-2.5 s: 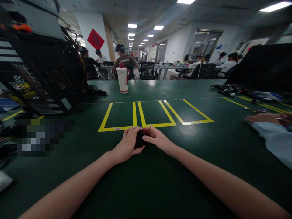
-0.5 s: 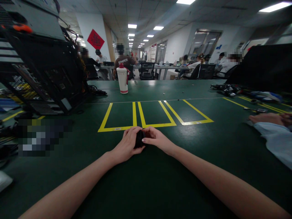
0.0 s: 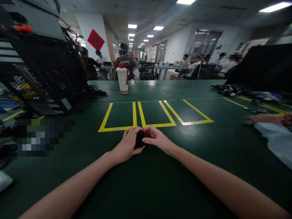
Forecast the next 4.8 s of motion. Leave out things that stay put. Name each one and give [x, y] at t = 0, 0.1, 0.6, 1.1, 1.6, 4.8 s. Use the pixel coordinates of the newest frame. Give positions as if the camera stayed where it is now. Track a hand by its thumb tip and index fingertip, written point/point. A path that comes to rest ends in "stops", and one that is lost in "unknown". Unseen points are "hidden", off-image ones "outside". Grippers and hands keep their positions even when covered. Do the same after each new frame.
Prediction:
left hand: [143, 147]/[145, 131] [142, 146]/[145, 131] [143, 147]/[145, 131] [141, 145]/[142, 129] [141, 142]/[138, 127] unknown
right hand: [144, 141]/[143, 132] [144, 141]/[142, 132] [144, 142]/[143, 132] [143, 140]/[142, 133] [147, 153]/[145, 136] [138, 144]/[134, 141]

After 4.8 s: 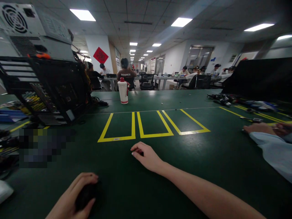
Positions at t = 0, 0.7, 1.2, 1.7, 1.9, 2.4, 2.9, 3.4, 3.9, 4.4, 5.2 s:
small black device: hidden [134, 141] [135, 146] stops
right hand: [134, 154]/[130, 151] [137, 141]/[135, 137] [139, 145]/[137, 139] [140, 150]/[139, 143] [141, 145]/[140, 142] [139, 147]/[139, 142] [139, 149]/[139, 143] [138, 149]/[138, 143] [139, 146]/[138, 141] [139, 147]/[137, 142] [138, 149]/[137, 143]

